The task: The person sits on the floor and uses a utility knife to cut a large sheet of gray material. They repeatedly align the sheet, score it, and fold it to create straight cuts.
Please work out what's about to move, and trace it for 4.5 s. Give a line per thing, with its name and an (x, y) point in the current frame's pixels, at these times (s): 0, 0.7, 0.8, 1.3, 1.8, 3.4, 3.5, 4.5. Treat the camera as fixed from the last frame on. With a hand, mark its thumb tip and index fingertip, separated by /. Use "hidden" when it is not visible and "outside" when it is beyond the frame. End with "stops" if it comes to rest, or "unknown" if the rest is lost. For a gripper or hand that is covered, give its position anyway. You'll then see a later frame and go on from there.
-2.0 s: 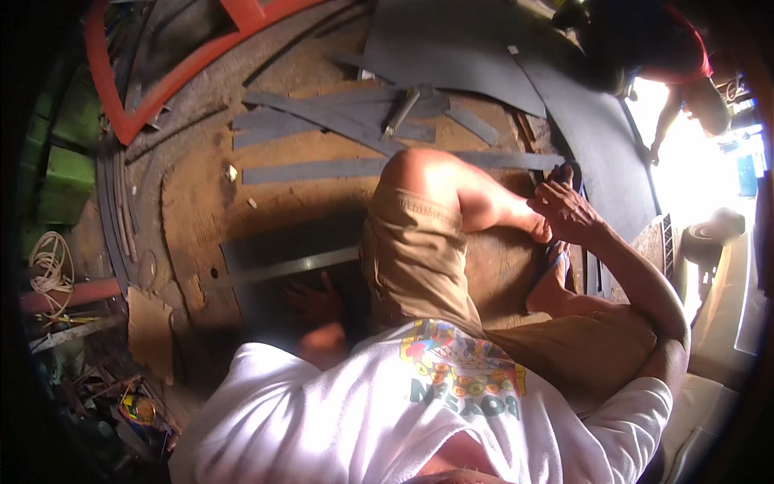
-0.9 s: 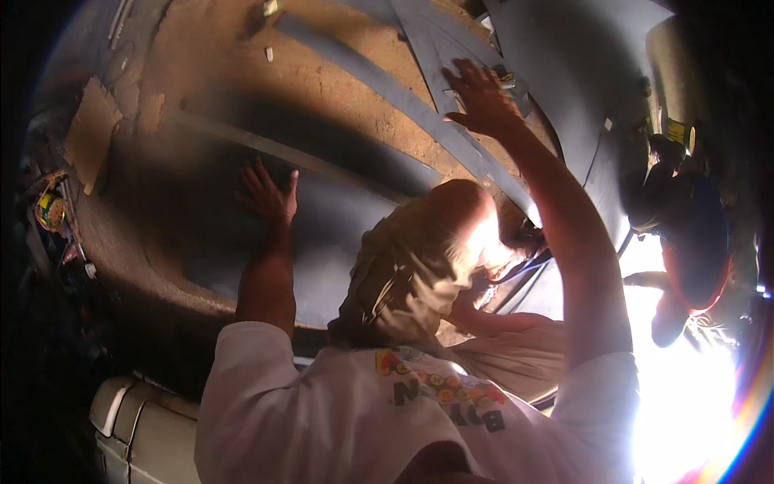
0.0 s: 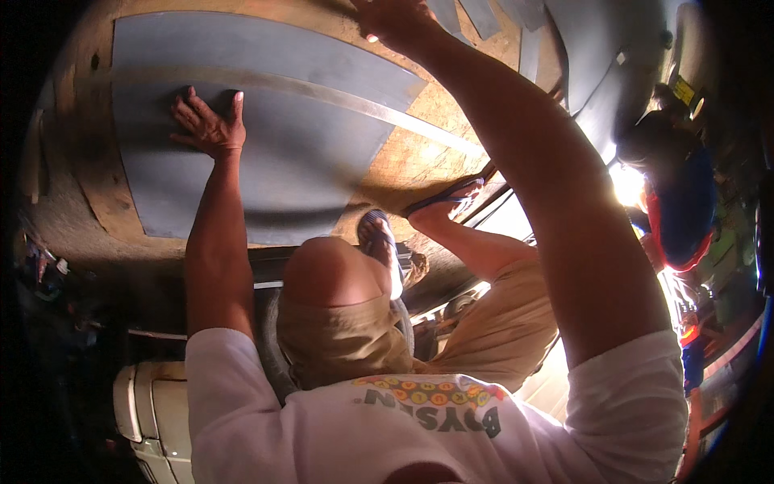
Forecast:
long metal ruler: (327, 96) (327, 96) (327, 96) (327, 96) (296, 80) (309, 139) stops
long gray strip: (445, 17) (445, 17) (445, 17) (445, 17) (445, 17) outside outside (302, 49)
left hand: (244, 90)/(192, 86) (248, 87)/(196, 85) (246, 82)/(194, 79) (274, 93)/(264, 91) (308, 117)/(269, 110) (331, 87)/(304, 65) (330, 90)/(302, 68) (289, 40)/(268, 37)
right hand: (362, 27)/outside (375, 33)/outside (379, 30)/outside (359, 25)/outside (429, 137)/(429, 109) (419, 47)/(438, 17) (419, 46)/(439, 16) (406, 113)/(419, 85)

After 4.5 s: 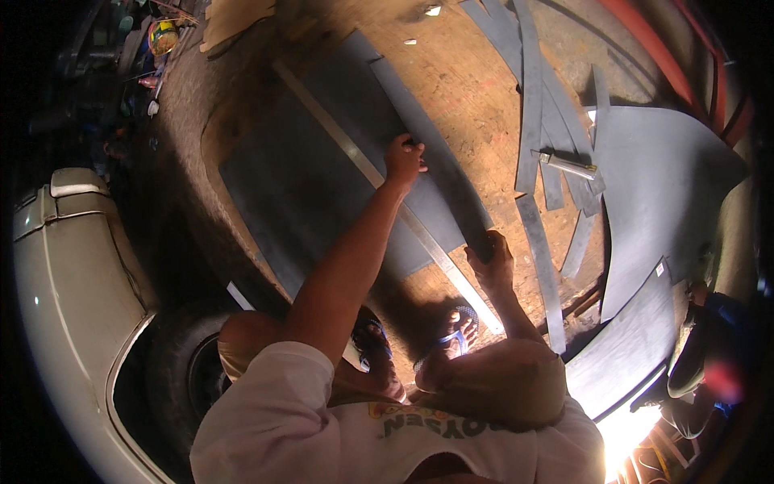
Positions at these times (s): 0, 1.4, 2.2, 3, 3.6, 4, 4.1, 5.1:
left hand: (424, 143)/(413, 133) (424, 112)/(385, 85) (424, 113)/(384, 89) (431, 111)/(390, 88) stops

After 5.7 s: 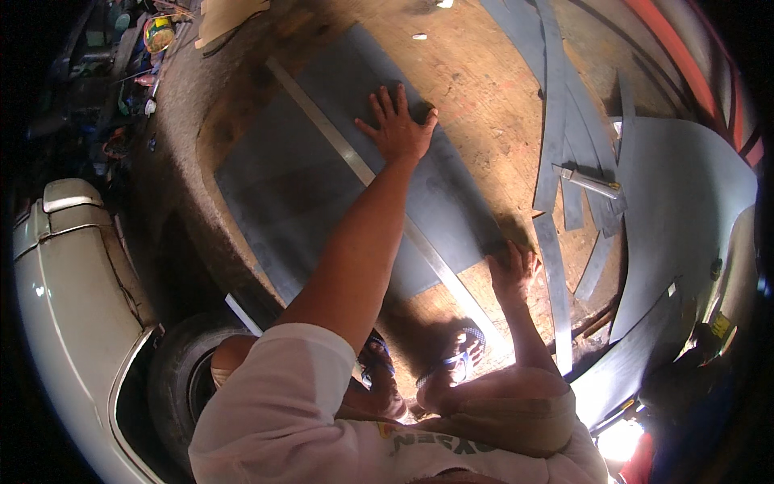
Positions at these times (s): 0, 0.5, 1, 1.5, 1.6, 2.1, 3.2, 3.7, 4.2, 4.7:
long gray strip: (439, 150) (443, 147) (446, 144) (445, 139) (450, 144) (435, 151) (463, 169) (455, 147) (446, 125) (446, 122)
small white chalk piece: (420, 36) (420, 36) (420, 36) hidden hidden hidden (483, 243) (485, 245) (517, 221) (392, 66)
left hand: (436, 113)/(396, 86) (437, 109)/(389, 83) (454, 162)/(422, 110) (451, 166)/(414, 112) (457, 164)/(423, 110) (443, 165)/(409, 119) (470, 204)/(439, 147) unknown
right hand: (489, 259)/(510, 241) (488, 260)/(510, 240) (486, 164)/(494, 139) (421, 48)/(421, 32) (431, 45)/(432, 34) (476, 101)/(476, 97) (484, 255)/(484, 247) (483, 256)/(485, 249) (520, 231)/(515, 221) (394, 75)/(389, 66)

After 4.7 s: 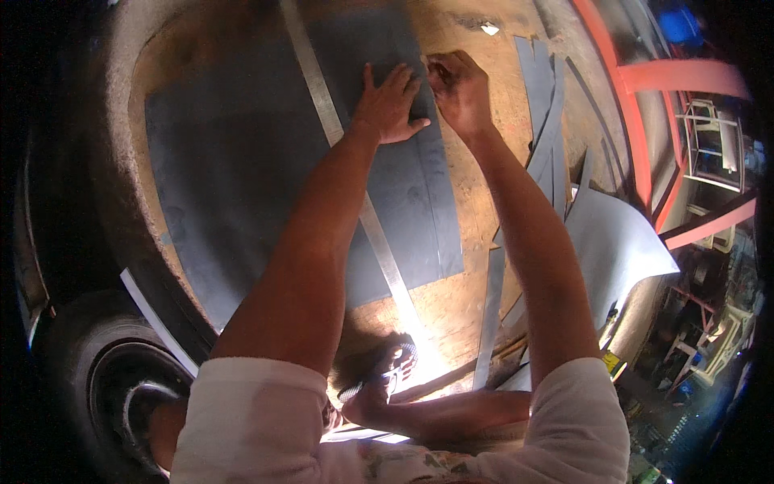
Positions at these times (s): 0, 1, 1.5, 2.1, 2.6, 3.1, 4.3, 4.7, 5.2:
long metal ruler: (363, 203) (363, 203) (363, 203) (363, 203) (363, 203) (409, 223) (465, 207) (450, 198) (488, 248)
long gray strip: (428, 133) (425, 128) (442, 130) (433, 153) (524, 155) (526, 168) stops
small white chalk piece: (426, 60) hidden hidden (503, 100) stops
left hand: (424, 119)/(417, 76) (428, 124)/(419, 80) (436, 124)/(427, 81) (420, 113)/(407, 61) (359, 194)/(325, 149) (384, 175)/(352, 129) (407, 134)/(392, 93) (384, 127)/(345, 87) (184, 211)/(160, 222)
right hand: (434, 72)/(433, 61) (397, 58)/(404, 55) (409, 41)/(416, 42) (417, 201)/(449, 175) (498, 212)/(525, 198) (402, 317)/(416, 304) (421, 313)/(435, 307) (422, 310)/(437, 302) (428, 259)/(465, 239)

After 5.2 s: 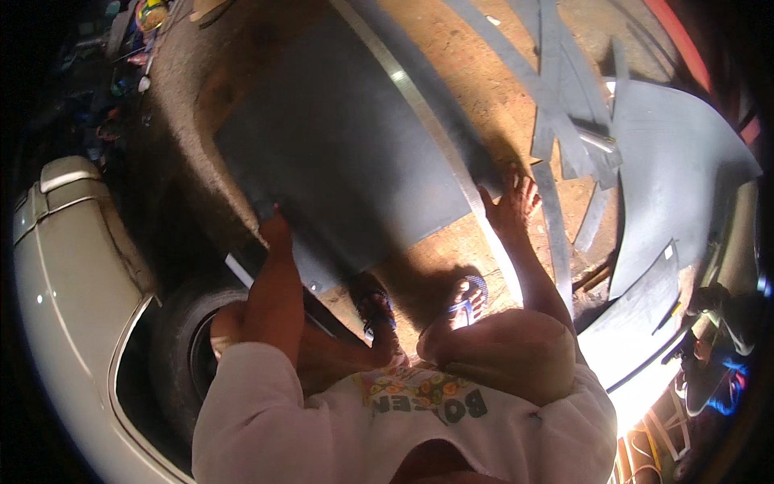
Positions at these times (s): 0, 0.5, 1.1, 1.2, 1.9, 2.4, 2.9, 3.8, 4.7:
large gray sheet: (357, 145) (351, 147) (344, 167) (343, 167) (345, 178) (346, 173) (346, 173) (346, 173) (354, 159)
long metal ruler: (435, 131) (435, 131) (435, 131) (435, 131) (431, 160) (429, 175) (421, 180) (416, 156) (421, 141)
left hand: (276, 204)/(259, 218) (277, 247)/(268, 249) (277, 251)/(264, 248) (273, 254)/(261, 251) (299, 222)/(274, 212) (445, 204)/(451, 203) (420, 152)/(382, 125) (413, 132)/(383, 108) (292, 201)/(267, 213)
right hand: (481, 191)/(514, 165) (483, 192)/(500, 171) (481, 218)/(485, 206) (477, 222)/(478, 210) (462, 244)/(462, 229) (478, 215)/(484, 189) (459, 248)/(478, 220) (462, 241)/(470, 230) (489, 205)/(494, 202)

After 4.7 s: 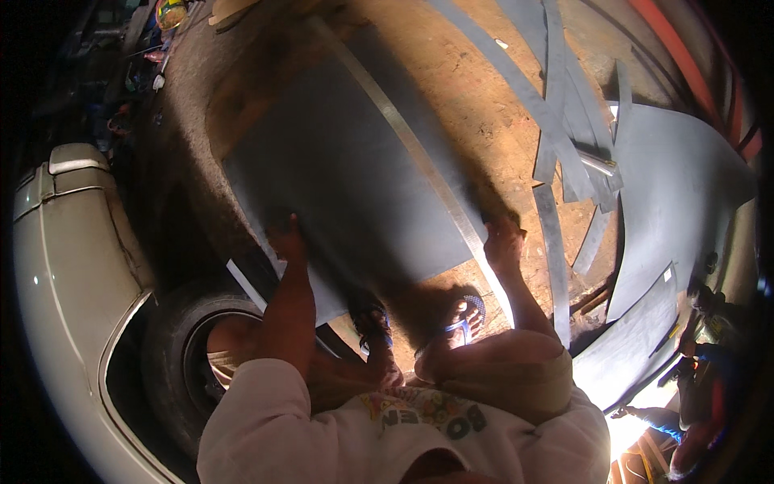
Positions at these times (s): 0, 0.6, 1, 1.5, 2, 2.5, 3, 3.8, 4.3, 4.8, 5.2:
large gray sheet: (357, 175) (369, 166) stops
long metal ruler: (423, 160) (440, 162) (443, 154) (451, 182) (452, 182) (446, 165) (444, 163) (450, 183) (446, 183) (443, 163) (445, 162)
left hand: (294, 214)/(268, 224) (404, 145)/(365, 122) (437, 119)/(402, 90) (434, 118)/(402, 88) (431, 117)/(399, 87) (431, 118)/(403, 91) (429, 117)/(403, 90) (429, 114)/(402, 86) (421, 116)/(396, 88) (428, 117)/(402, 90) (430, 115)/(405, 89)
right hand: (489, 225)/(493, 222) (487, 262)/(506, 248) stops

